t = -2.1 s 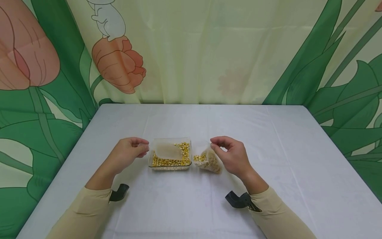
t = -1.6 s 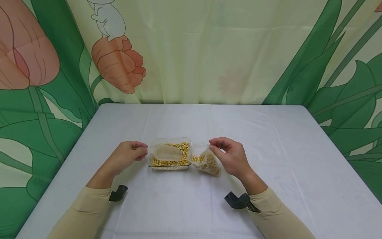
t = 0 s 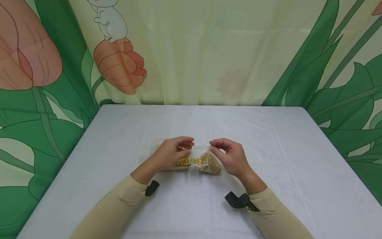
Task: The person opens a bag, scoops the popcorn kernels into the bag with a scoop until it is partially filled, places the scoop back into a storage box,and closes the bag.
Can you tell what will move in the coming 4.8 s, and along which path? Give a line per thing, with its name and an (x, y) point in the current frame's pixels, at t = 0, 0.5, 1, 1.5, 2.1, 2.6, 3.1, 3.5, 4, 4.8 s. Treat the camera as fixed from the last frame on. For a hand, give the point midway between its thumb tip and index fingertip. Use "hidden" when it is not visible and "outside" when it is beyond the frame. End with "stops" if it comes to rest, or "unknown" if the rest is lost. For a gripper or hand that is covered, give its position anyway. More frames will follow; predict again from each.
left hand: (194, 147) (199, 152) (199, 151) (199, 149) (198, 144) (195, 139) (198, 142) (197, 142) (198, 141) (200, 141)
right hand: (213, 147) (213, 146) (216, 148) (215, 161) (220, 155) (225, 145) (225, 143) stops

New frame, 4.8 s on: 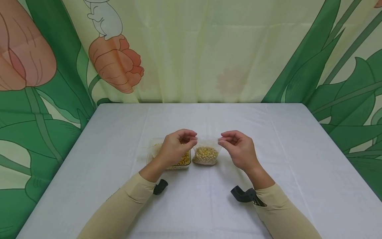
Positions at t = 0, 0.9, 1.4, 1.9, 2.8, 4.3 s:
left hand: (199, 140) (202, 141) (204, 141) (204, 141) (207, 141) (207, 142)
right hand: (223, 140) (215, 141) (214, 141) (212, 140) (209, 141) (212, 142)

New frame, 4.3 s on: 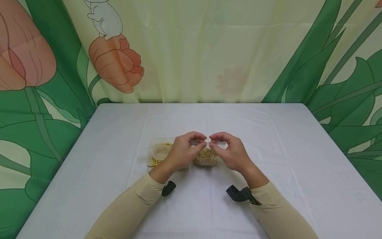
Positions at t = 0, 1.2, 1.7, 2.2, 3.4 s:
left hand: (208, 142) (200, 140) (193, 140) (194, 138) unknown
right hand: (213, 142) (225, 138) stops

